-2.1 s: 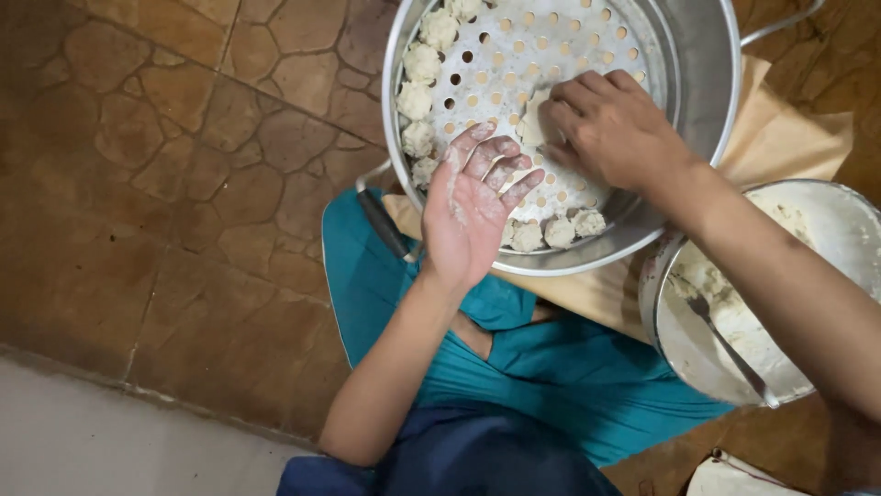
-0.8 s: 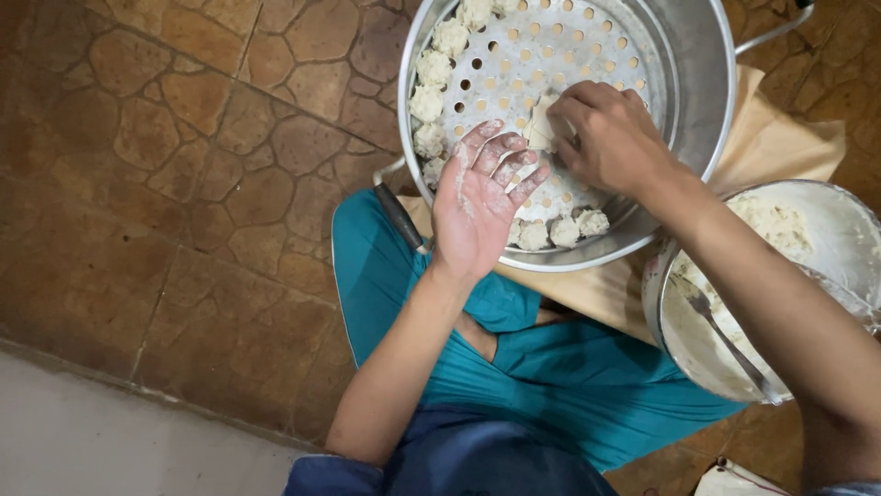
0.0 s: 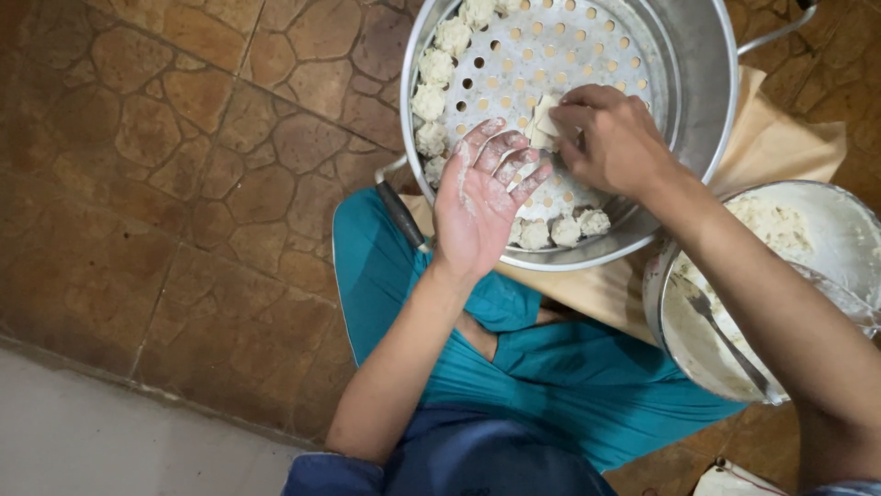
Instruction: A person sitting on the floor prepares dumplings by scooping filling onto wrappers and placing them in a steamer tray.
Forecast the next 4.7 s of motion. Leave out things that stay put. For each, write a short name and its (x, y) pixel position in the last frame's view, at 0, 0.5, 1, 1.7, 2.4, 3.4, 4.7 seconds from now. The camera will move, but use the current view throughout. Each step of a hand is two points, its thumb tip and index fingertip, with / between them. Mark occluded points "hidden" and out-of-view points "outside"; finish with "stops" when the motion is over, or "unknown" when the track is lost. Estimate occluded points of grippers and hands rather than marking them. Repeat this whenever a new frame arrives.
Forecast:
square dumpling wrapper: (549, 117) (555, 117) (555, 118) (557, 118) (585, 131) (601, 128) (575, 242)
left hand: (460, 152)/(497, 122) (460, 151)/(492, 123) (458, 152)/(493, 124) (462, 152)/(494, 123) (458, 146)/(492, 124) (469, 144)/(504, 121) (493, 169)/(563, 152)
right hand: (568, 139)/(555, 113) (561, 138)/(567, 108) (567, 136)/(571, 97) (567, 135)/(578, 101) (611, 138)/(606, 127) (630, 132)/(629, 126) (605, 257)/(604, 260)

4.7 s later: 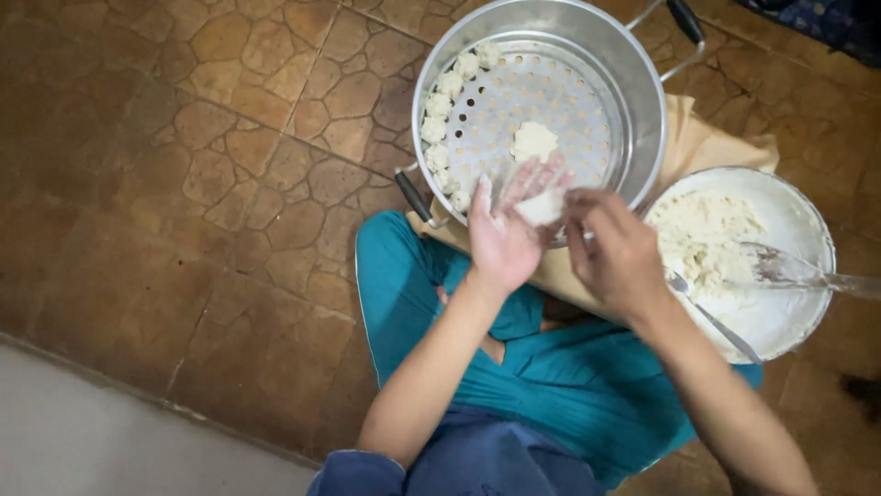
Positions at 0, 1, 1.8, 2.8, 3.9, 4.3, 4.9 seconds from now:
square dumpling wrapper: (542, 208) (594, 278) (595, 234) (595, 235) (612, 254) (629, 276) (631, 271)
metal fork: (712, 318) (723, 317) (722, 301) (708, 269) (690, 300) (676, 295) (703, 292)
dollop of white filling: hidden hidden hidden hidden (639, 269) (615, 265) (631, 262)
left hand: (482, 174)/(534, 158) (567, 208)/(644, 222) (582, 167)/(649, 189) (576, 168)/(643, 183) (604, 195)/(662, 205) (603, 198)/(676, 214) (599, 199)/(673, 216)
right hand: (568, 219)/(566, 218) (725, 337)/(736, 323) (742, 316)/(740, 304) (727, 287)/(718, 275) (712, 316)/(699, 303) (697, 303)/(681, 291) (741, 308)/(723, 293)

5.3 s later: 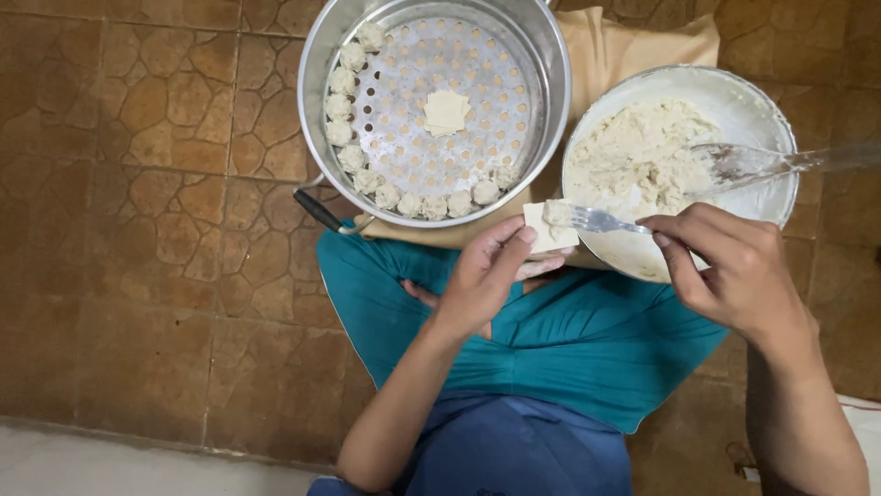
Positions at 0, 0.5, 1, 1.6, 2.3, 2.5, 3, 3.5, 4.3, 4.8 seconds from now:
square dumpling wrapper: (549, 226) (545, 259) (544, 245) (536, 261) (538, 266) (539, 261) (536, 251) (531, 257) (525, 243) (549, 282)
metal fork: (633, 227) (628, 244) (648, 236) (614, 237) (628, 243) (635, 242) (642, 239) (644, 246) (649, 227) (618, 241)
dollop of white filling: (556, 214) (551, 256) (565, 248) (538, 259) (541, 262) (543, 257) (542, 247) (531, 257) (535, 249) (543, 285)
left hand: (529, 239)/(551, 221) (532, 245)/(552, 242) (526, 237)/(542, 242) (522, 245)/(529, 264) (523, 252)/(531, 270) (522, 247)/(534, 259) (511, 242)/(530, 250) (516, 237)/(515, 266) (504, 238)/(519, 241) (525, 259)/(549, 264)
right hand: (671, 238)/(646, 226) (679, 242)/(643, 238) (707, 235)/(674, 228) (674, 235)/(632, 231) (685, 236)/(655, 222) (691, 232)/(660, 225) (711, 228)/(669, 228) (701, 225)/(664, 224) (708, 238)/(674, 221) (667, 243)/(625, 236)

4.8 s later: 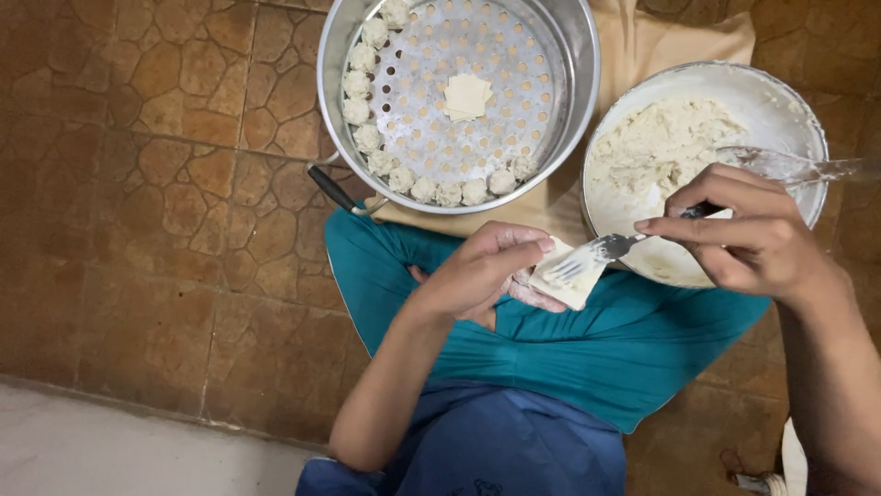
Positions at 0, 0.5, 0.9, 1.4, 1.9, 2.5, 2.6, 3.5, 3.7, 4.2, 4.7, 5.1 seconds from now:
square dumpling wrapper: (567, 274) (570, 281) (557, 249) (563, 235) (560, 228) (566, 237) (564, 237) (564, 237) (562, 237) (567, 239) (574, 242) (576, 245)
metal fork: (643, 236) (662, 236) (719, 216) (670, 260) (710, 255) (657, 271) (669, 274) (649, 252) (679, 258) (654, 264) (651, 260) (658, 256)
dollop of white filling: (560, 277) (566, 283) (550, 253) (560, 241) (563, 224) (568, 235) (567, 234) (562, 238) (562, 238) (567, 241) (573, 245) (576, 246)
left hand: (544, 249)/(567, 255) (551, 259)/(569, 270) (529, 232)/(555, 235) (538, 227)/(554, 244) (538, 226)/(561, 218) (539, 229)/(561, 217) (539, 230)/(559, 222) (539, 234)/(560, 230) (536, 235)/(558, 227) (547, 243)/(565, 216) (554, 259)/(572, 225) (551, 253)/(569, 242)
right hand: (695, 241)/(651, 231) (720, 248)/(672, 229) (759, 232)/(729, 203) (732, 266)/(689, 248) (744, 281)/(730, 246) (711, 264)/(683, 259) (722, 265)/(695, 262) (707, 258)/(672, 243) (708, 260)/(692, 252) (707, 276)/(674, 255) (694, 276)/(663, 252) (709, 279)/(683, 259)

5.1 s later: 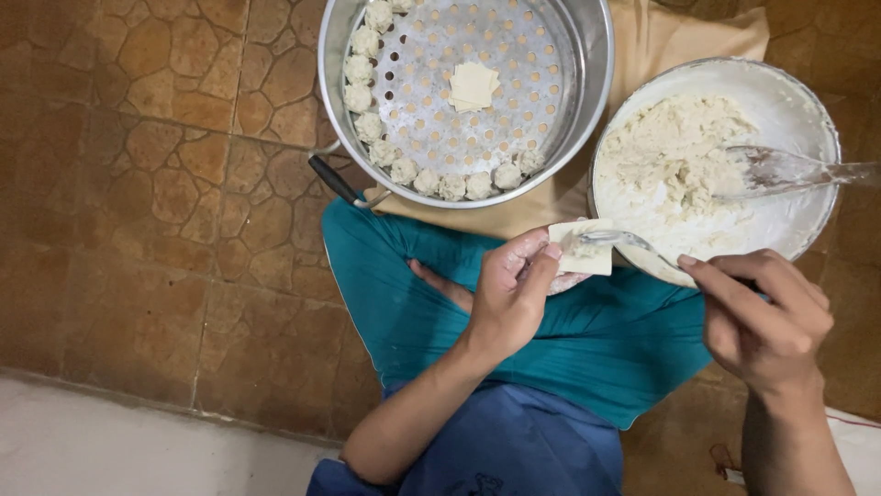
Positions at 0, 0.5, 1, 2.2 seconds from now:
square dumpling wrapper: (582, 247) (585, 256) (583, 278) (549, 220)
metal fork: (663, 258) (671, 254) (693, 244) (729, 215)
dollop of white filling: (582, 248) (585, 254) (581, 275) (548, 220)
left hand: (557, 255)/(575, 244) (560, 256)/(581, 242) (560, 261)/(578, 268) (522, 204)/(561, 178)
right hand: (715, 281)/(689, 261) (727, 272)/(699, 251) (747, 250)/(716, 225) (774, 233)/(758, 217)

